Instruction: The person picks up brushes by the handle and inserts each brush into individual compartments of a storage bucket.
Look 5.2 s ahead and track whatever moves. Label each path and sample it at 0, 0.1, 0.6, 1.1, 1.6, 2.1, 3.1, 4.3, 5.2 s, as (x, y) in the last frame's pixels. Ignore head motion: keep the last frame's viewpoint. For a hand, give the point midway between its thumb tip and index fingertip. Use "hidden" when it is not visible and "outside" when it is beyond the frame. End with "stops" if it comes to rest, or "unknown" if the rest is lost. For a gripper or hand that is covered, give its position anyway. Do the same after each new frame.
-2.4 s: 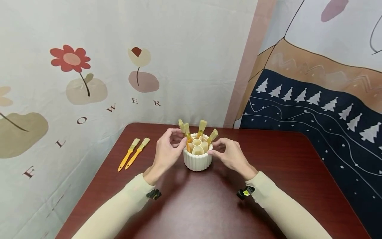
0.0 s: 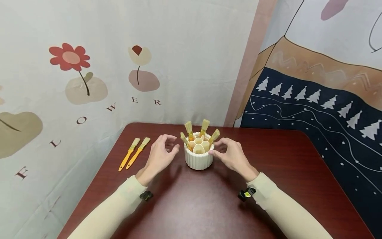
yellow-handled brush: (138, 153) (138, 153) (138, 153) (140, 149) (141, 146) (143, 146) (153, 150) (154, 150) (158, 141)
left hand: (172, 143) (170, 143) (160, 143) (149, 144) (139, 145) (138, 149) (147, 151) (148, 150) (153, 142)

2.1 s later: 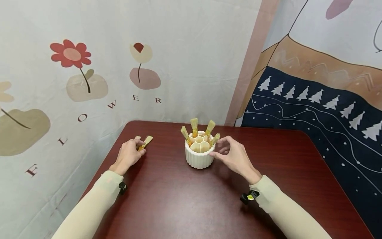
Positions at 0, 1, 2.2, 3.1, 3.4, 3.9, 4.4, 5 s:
yellow-handled brush: (144, 145) (154, 149) (155, 149) (160, 140) (162, 139) (167, 137) (168, 138) (171, 137)
left hand: (139, 147) (148, 149) (149, 149) (154, 140) (156, 139) (161, 138) (163, 138) (166, 135)

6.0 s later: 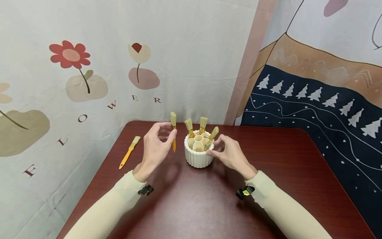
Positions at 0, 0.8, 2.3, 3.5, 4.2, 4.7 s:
yellow-handled brush: (174, 131) (178, 127) (185, 134) (186, 138) stops
left hand: (169, 128) (171, 125) (179, 134) (181, 140) (179, 140) (169, 138)

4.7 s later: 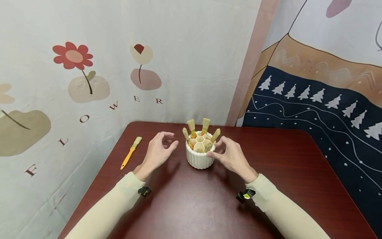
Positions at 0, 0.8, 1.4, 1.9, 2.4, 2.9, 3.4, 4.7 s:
yellow-handled brush: (131, 152) (134, 147) (135, 144) (140, 146) (148, 149) (148, 148) (148, 149) (151, 144)
left hand: (170, 139) (148, 139) (136, 146) (141, 148) (146, 149) (143, 148) (143, 149) (146, 144)
right hand: (206, 152) (207, 152) (210, 145) (207, 147) (207, 147) (210, 145) (209, 145) (209, 149)

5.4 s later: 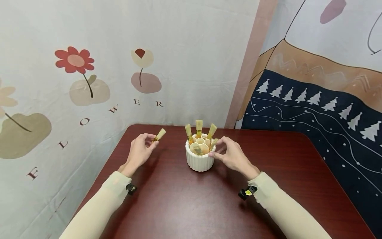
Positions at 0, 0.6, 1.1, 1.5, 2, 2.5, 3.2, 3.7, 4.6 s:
yellow-handled brush: (156, 139) (163, 141) (170, 138) (171, 137) (173, 134) (175, 131) (177, 129) (181, 130) (184, 136)
left hand: (150, 140) (159, 138) (166, 135) (167, 133) (167, 130) (169, 129) (170, 127) (174, 128) (178, 136)

